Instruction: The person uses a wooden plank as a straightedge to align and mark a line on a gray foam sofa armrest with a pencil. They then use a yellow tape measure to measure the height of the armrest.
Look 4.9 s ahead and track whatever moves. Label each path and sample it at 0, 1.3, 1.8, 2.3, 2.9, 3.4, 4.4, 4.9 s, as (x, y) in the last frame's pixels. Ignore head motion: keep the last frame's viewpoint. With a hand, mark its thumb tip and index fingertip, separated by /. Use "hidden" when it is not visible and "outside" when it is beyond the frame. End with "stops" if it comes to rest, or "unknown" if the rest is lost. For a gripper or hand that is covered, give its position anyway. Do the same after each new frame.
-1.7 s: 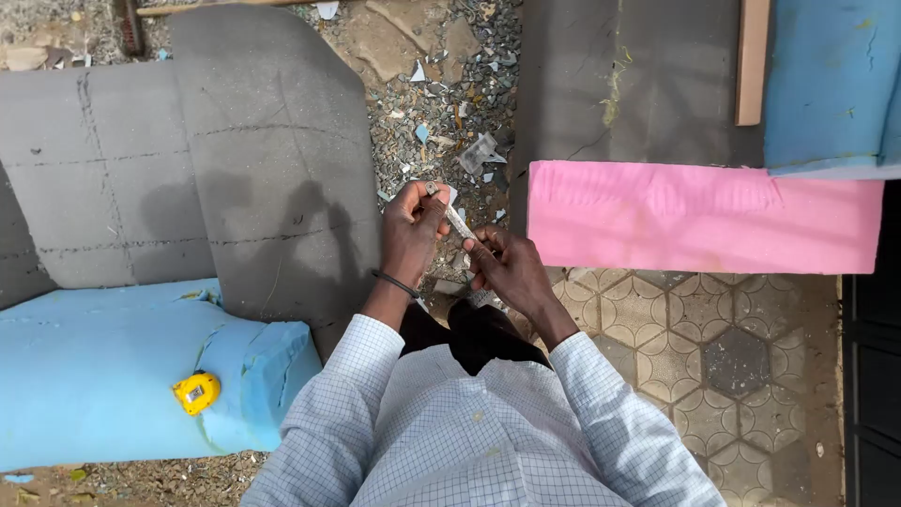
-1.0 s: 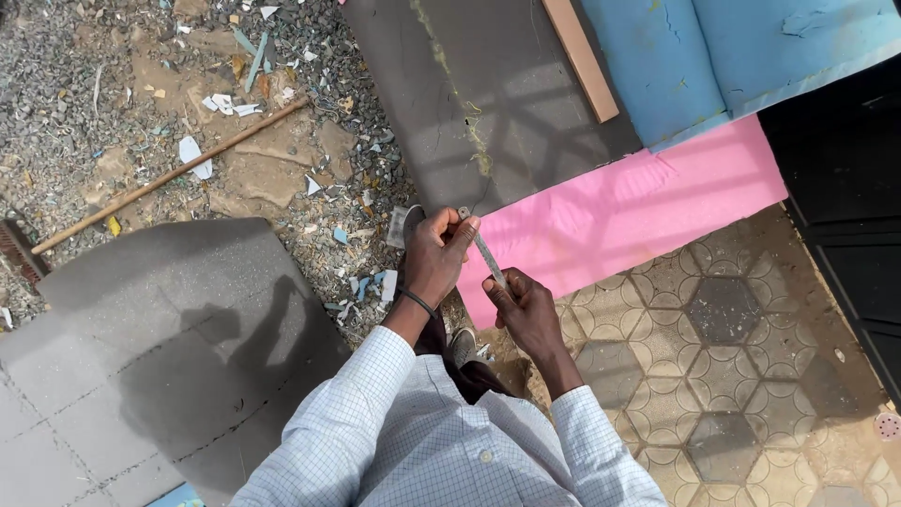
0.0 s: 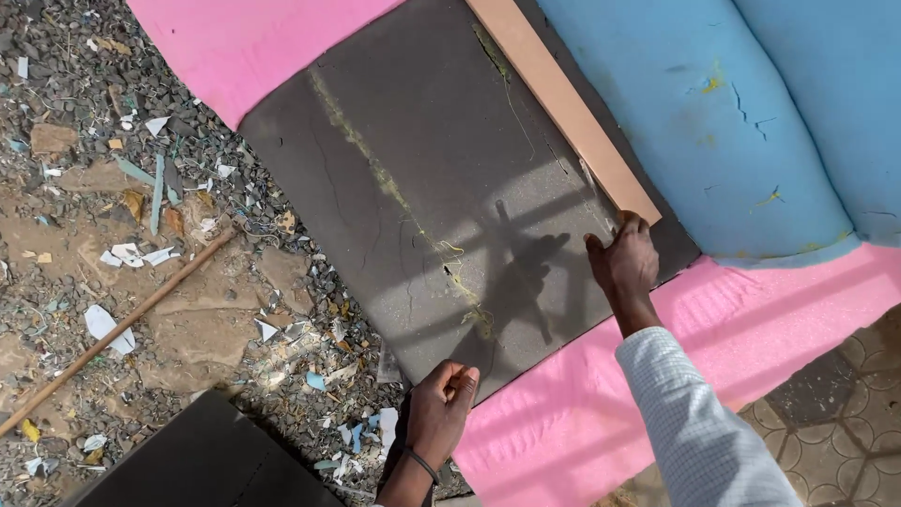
long wooden plank: (560, 104) (451, 218) (451, 287) (360, 386) (315, 491) outside (260, 506) (260, 501)
thin metal blade: (597, 201) hidden outside outside outside outside hidden hidden
left hand: (475, 371)/(472, 388) (433, 249)/(440, 245) (416, 415)/(441, 382) (293, 505)/(312, 487) outside outside outside outside

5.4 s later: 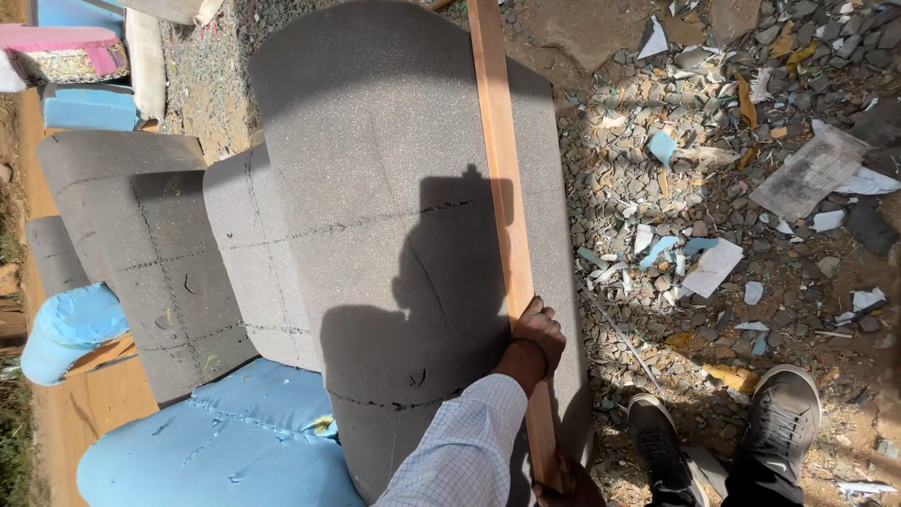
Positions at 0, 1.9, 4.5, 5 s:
long wooden plank: (512, 246) (526, 317) (508, 248) (509, 260)
left hand: (550, 370)/(549, 347) (538, 322)/(547, 311) (530, 264)/(529, 267) (524, 273)/(526, 262)
right hand: (533, 482)/(562, 437) outside/(556, 471) unknown

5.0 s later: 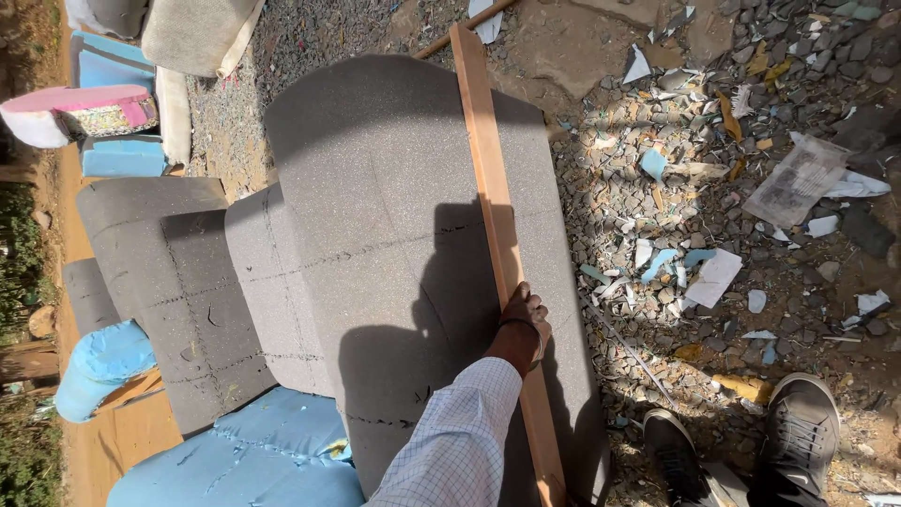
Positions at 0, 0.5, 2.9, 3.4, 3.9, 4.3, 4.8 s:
long wooden plank: (510, 275) (507, 289) (513, 260) (514, 263) (511, 264) (527, 270) (547, 247)
thin metal blade: hidden hidden hidden hidden hidden (663, 392) (589, 201)
left hand: (525, 287)/(527, 276) (523, 273)/(524, 278) (530, 275)/(530, 279) (551, 365)/(558, 354) (551, 374)/(550, 360) (564, 365)/(565, 350) (592, 358)/(586, 338)

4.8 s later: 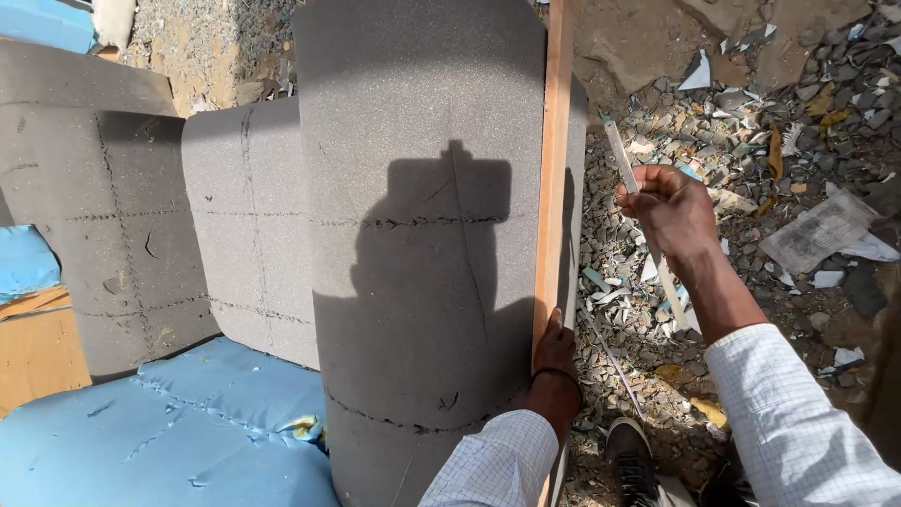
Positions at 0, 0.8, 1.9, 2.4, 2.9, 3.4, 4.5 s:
long wooden plank: (550, 246) (554, 231) (533, 302) (528, 304) (531, 295) (536, 301) (533, 316)
thin metal blade: (643, 218) (563, 78) outside (537, 356) (532, 346) outside outside
left hand: (574, 366)/(570, 345) (553, 420)/(573, 368) (556, 354)/(558, 336) (571, 360)/(560, 350) (572, 359)/(560, 350) (579, 385)/(569, 353) (552, 353)/(562, 326)
right hand: (633, 200)/(630, 178) (592, 88)/(571, 73) outside (555, 437)/(558, 416) (554, 434)/(555, 449) outside outside

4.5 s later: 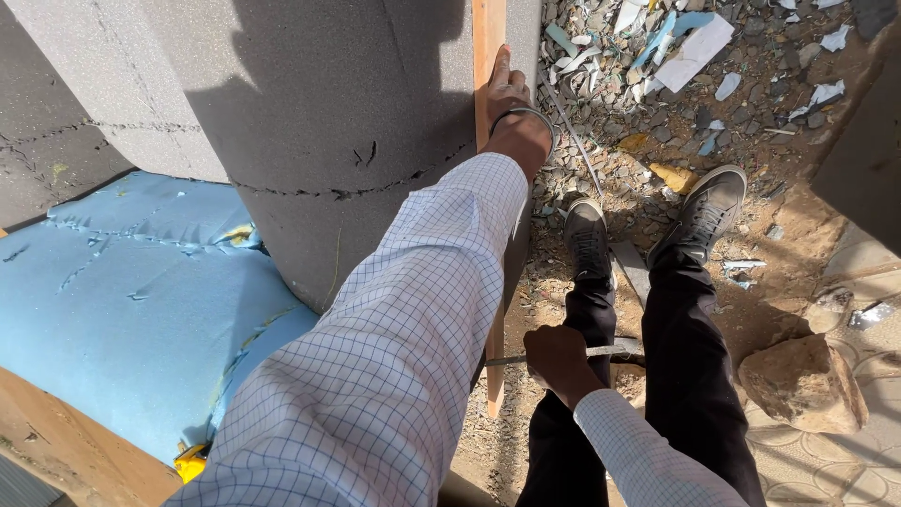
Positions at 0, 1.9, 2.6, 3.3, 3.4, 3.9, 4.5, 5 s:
long wooden plank: (489, 85) outside outside outside outside outside outside outside
thin metal blade: (556, 355) (604, 155) outside outside outside hidden outside outside
left hand: (511, 127)/(523, 94) (588, 63)/(590, 76) outside outside unknown
right hand: (539, 356)/(539, 352) (533, 212)/(588, 180) (547, 145)/(641, 3) outside outside unknown

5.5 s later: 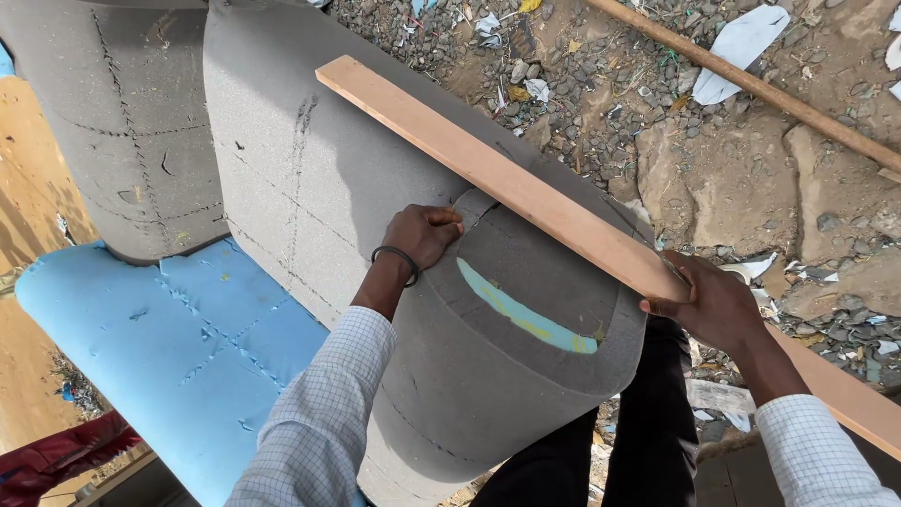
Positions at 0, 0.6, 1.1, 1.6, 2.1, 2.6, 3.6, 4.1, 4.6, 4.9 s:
long wooden plank: (612, 253) (595, 252) (589, 257) (597, 255) (605, 260) (610, 265) (604, 272) (606, 274) stops
thin metal blade: (662, 259) (623, 245) (625, 256) (621, 248) (629, 248) (623, 243) (624, 247) (630, 248) stops
left hand: (458, 228)/(461, 221) (453, 204)/(459, 192) (486, 190)/(489, 181) (493, 179)/(495, 176) (490, 179)/(492, 176) (493, 180)/(491, 175) (496, 183)/(495, 176) (499, 181)/(497, 176) (514, 197)/(499, 182) (525, 210)/(500, 187)
right hand: (643, 303)/(664, 251) (617, 293)/(632, 247) (611, 290)/(621, 250) (605, 275)/(621, 247) (616, 264)/(625, 247) (620, 269)/(623, 250) (624, 280)/(628, 261) stops

